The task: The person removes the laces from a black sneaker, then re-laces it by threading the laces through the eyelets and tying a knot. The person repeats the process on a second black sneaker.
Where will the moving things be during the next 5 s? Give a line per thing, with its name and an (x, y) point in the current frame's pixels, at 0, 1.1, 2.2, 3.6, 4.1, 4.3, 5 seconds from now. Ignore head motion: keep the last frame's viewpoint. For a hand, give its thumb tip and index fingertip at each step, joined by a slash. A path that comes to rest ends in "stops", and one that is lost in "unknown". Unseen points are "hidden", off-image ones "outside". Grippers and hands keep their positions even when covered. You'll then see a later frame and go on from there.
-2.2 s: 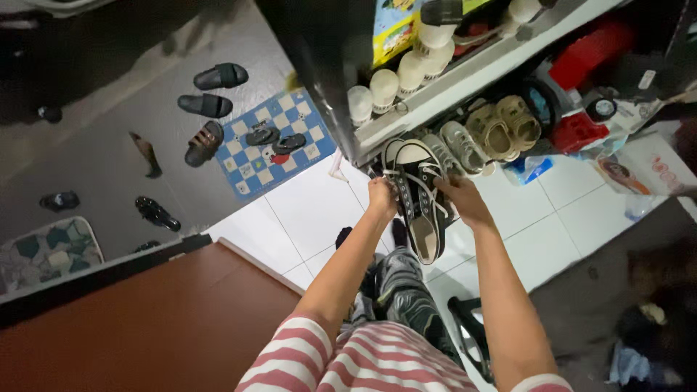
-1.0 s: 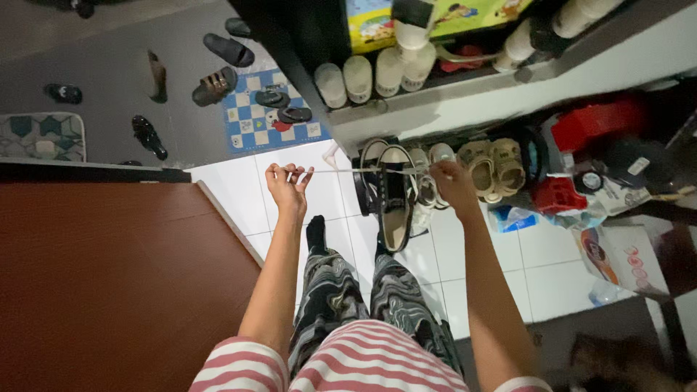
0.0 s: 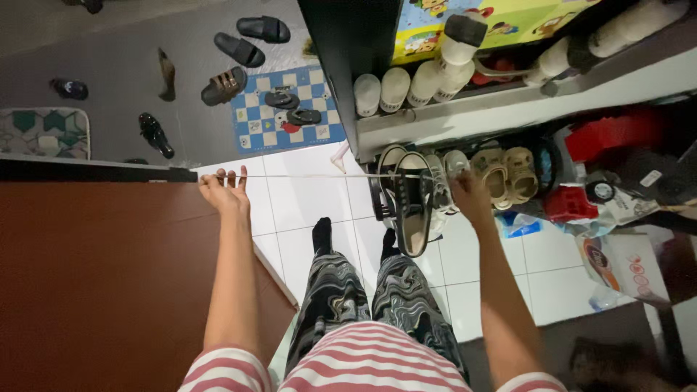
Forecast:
black sneaker with white toe cap: (413, 204) (416, 276) (435, 307) (431, 311) (431, 311) (431, 311) (435, 255)
white shoelace: (332, 175) (494, 211) (427, 191) (468, 215) (458, 171) (460, 161) (510, 193)
left hand: (207, 175)/(210, 175) (363, 113)/(365, 108) (432, 80)/(442, 74) (418, 112)/(421, 105) (472, 90)/(474, 63) (456, 122)/(464, 114) (421, 147)/(430, 148)
right hand: (452, 182)/(457, 183) (647, 156)/(647, 151) (651, 164)/(646, 146) (515, 154)/(521, 129) (493, 107)/(491, 102) (510, 88)/(507, 92) outside

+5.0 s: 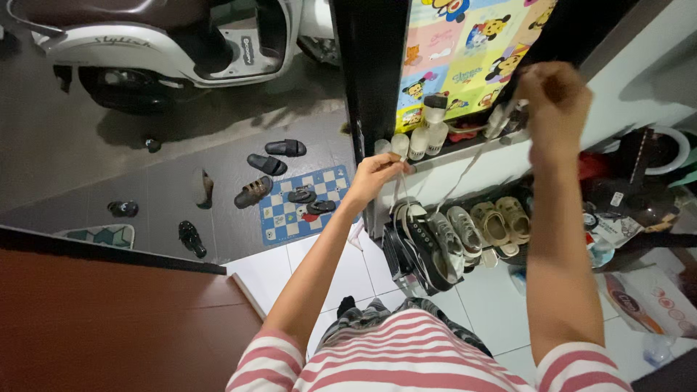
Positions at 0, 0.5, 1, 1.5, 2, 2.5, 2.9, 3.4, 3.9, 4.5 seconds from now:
black sneaker with white toe cap: (428, 248) (435, 238) (420, 242) (420, 242) (420, 242) (420, 242) (420, 242) (417, 241) (403, 232) (284, 220)
white shoelace: (463, 177) (424, 172) (448, 179) (440, 152) (444, 154) (417, 193) (432, 202) (409, 217) (389, 200) (274, 186)
left hand: (400, 165)/(407, 166) (427, 149)/(432, 149) (433, 113)/(441, 112) (454, 97)/(456, 86) (463, 103)/(465, 96) (333, 156)/(332, 146) (375, 201)/(371, 205) (414, 234)/(385, 227) (378, 220)/(382, 225) (264, 215)/(262, 188)
right hand: (523, 80)/(525, 76) (566, 88)/(569, 83) (517, 94)/(522, 90) (467, 98)/(473, 90) (478, 93)/(481, 90) (569, 130)/(572, 129) (496, 161)/(500, 157) (423, 242)/(429, 234) (407, 221)/(411, 215) (295, 208)/(291, 207)

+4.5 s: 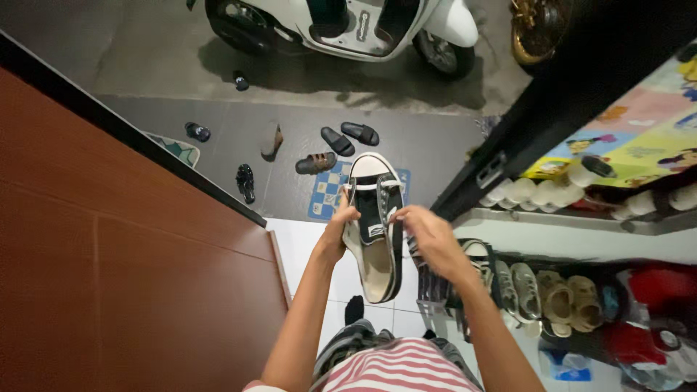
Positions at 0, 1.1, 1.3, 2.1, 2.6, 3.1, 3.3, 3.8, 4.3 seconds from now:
black sneaker with white toe cap: (376, 228) (380, 232) (388, 237) (403, 246) (406, 244) (409, 252) (412, 254) (418, 253) (415, 243)
white shoelace: (376, 187) (357, 186) (364, 189) (395, 220) (416, 217) (388, 211) (388, 210) (345, 241) (380, 218)
left hand: (358, 216)/(359, 183) (375, 207)/(360, 168) (387, 207)/(365, 169) (400, 229)/(383, 188) (395, 221)/(399, 209) (417, 229)/(413, 212) (421, 233)/(420, 218) (416, 234)/(420, 213) (397, 233)/(394, 182)
right hand: (401, 224)/(395, 220) (386, 199)/(391, 187) (388, 199)/(397, 184) (385, 183)/(371, 169) (279, 227)/(244, 202) (397, 211)/(398, 203) (399, 213)/(400, 206) (353, 228)/(343, 218) (445, 197)/(438, 188)

